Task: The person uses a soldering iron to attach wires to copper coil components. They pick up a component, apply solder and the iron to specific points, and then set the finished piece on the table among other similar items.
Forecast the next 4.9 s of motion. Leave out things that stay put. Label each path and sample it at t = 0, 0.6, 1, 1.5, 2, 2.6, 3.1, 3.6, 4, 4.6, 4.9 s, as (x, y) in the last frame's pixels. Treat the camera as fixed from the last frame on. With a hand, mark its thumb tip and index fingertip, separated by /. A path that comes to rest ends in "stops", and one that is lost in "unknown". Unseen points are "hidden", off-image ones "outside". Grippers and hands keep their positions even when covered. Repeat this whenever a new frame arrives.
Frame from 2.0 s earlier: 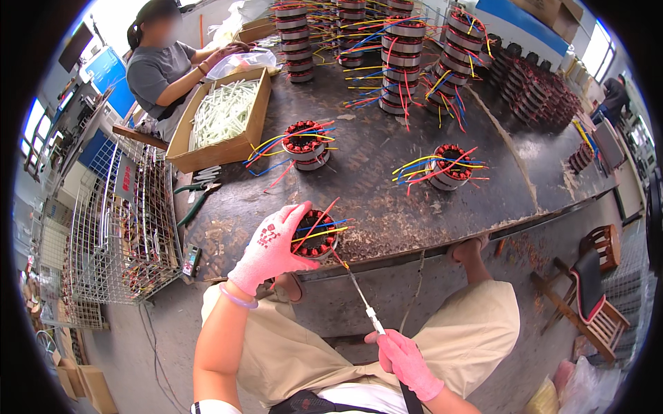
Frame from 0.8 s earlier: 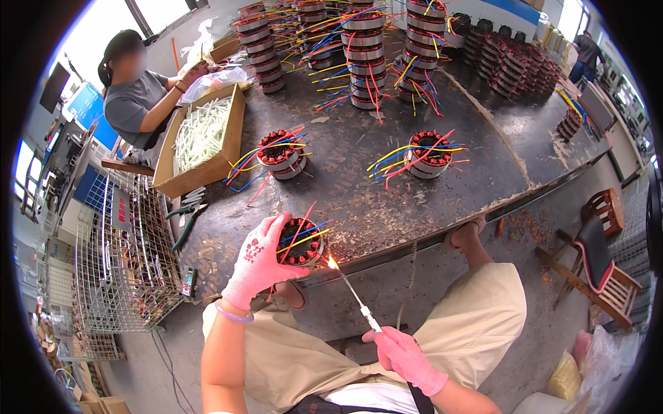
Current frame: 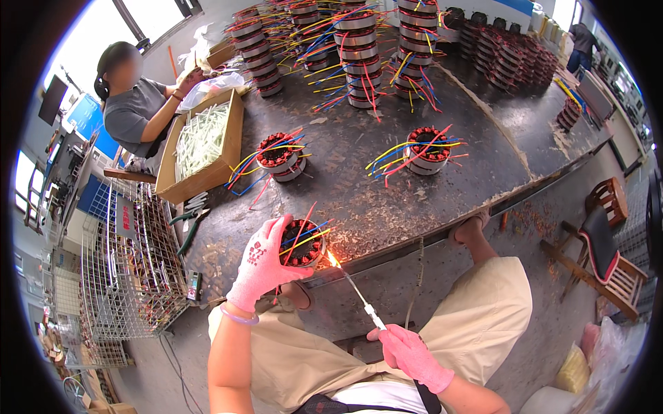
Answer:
gas soldering torch with white handle: (373, 315) (372, 315) (371, 315) (372, 315) (371, 316) (374, 316) (379, 314) (417, 299) (417, 301) (386, 314) (377, 318)
copper coil stator with colored wires: (301, 243) (300, 243) (300, 243) (300, 244) (301, 244) (300, 244) (303, 247) (285, 240) (284, 239) (298, 247) (302, 247)
left hand: (306, 271)/(288, 215) (307, 273)/(288, 216) (306, 272)/(288, 216) (307, 273)/(288, 216) (307, 272)/(288, 216) (305, 271)/(288, 216) (310, 273)/(296, 218) (292, 270)/(283, 214) (293, 270)/(277, 214) (309, 274)/(286, 219) (309, 273)/(290, 219)
right hand: (382, 334)/(369, 339) (380, 333)/(367, 339) (381, 333)/(367, 339) (381, 334)/(367, 340) (382, 334)/(367, 340) (382, 334)/(369, 339) (389, 333)/(376, 338) (425, 314)/(406, 318) (423, 314)/(404, 318) (395, 334)/(382, 336) (386, 338)/(374, 339)

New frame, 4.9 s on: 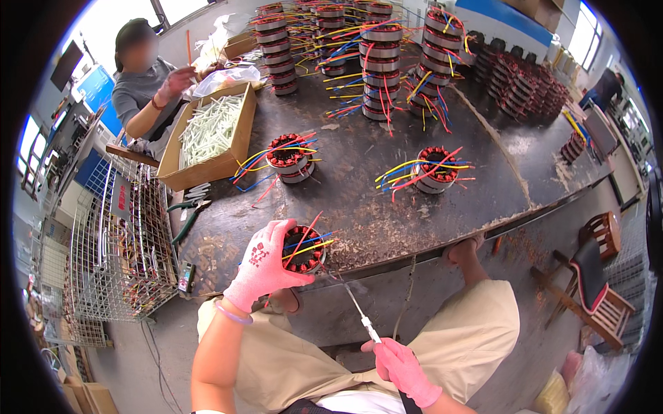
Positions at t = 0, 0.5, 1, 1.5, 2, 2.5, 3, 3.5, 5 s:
left hand: (306, 277)/(294, 221) (306, 277)/(293, 221) (306, 277)/(292, 221) (308, 278)/(292, 222) (308, 278)/(291, 222) (299, 284)/(307, 224) stops

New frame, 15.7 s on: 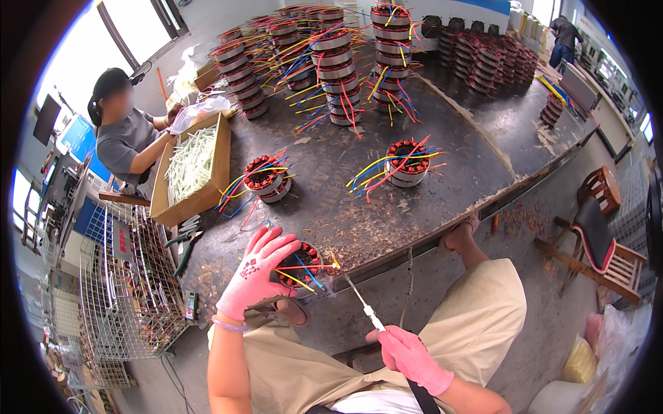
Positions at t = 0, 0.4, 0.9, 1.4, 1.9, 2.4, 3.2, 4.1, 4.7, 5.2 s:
gas soldering torch with white handle: (373, 316) (371, 316) (371, 316) (371, 316) (371, 316) (371, 315) (372, 316) (374, 316) (429, 303) (455, 283)
copper coil stator with colored wires: (296, 266) (296, 266) (296, 267) (296, 265) hidden hidden hidden (298, 267) (303, 284) (248, 172)
right hand: (381, 335)/(369, 341) (381, 336)/(367, 341) (380, 336)/(367, 341) (380, 338)/(367, 341) (380, 335)/(367, 341) (380, 334)/(366, 341) (380, 336)/(367, 341) (382, 334)/(368, 340) (437, 322)/(419, 326) (458, 299)/(439, 303)

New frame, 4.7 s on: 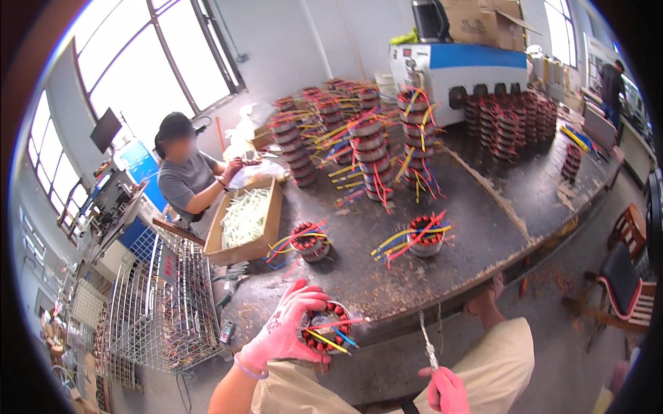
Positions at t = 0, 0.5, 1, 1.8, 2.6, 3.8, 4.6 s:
gas soldering torch with white handle: (431, 355) (458, 339) (455, 341) (450, 343) (463, 339) (400, 360) (383, 373)
copper coil stator with colored wires: (324, 327) (292, 235) (301, 230) (303, 231) (297, 230) stops
copper coil stator with colored wires: (426, 232) (426, 232) (426, 232) (426, 232) (422, 233) (314, 312) (309, 309)
left hand: (329, 359)/(325, 306) (296, 260)/(281, 224) (307, 249)/(290, 220) (309, 245)/(292, 224) (429, 254)/(411, 208) (337, 329)/(312, 287) (328, 317)/(308, 286)
right hand: (436, 371)/(420, 374) (460, 353)/(443, 357) unknown

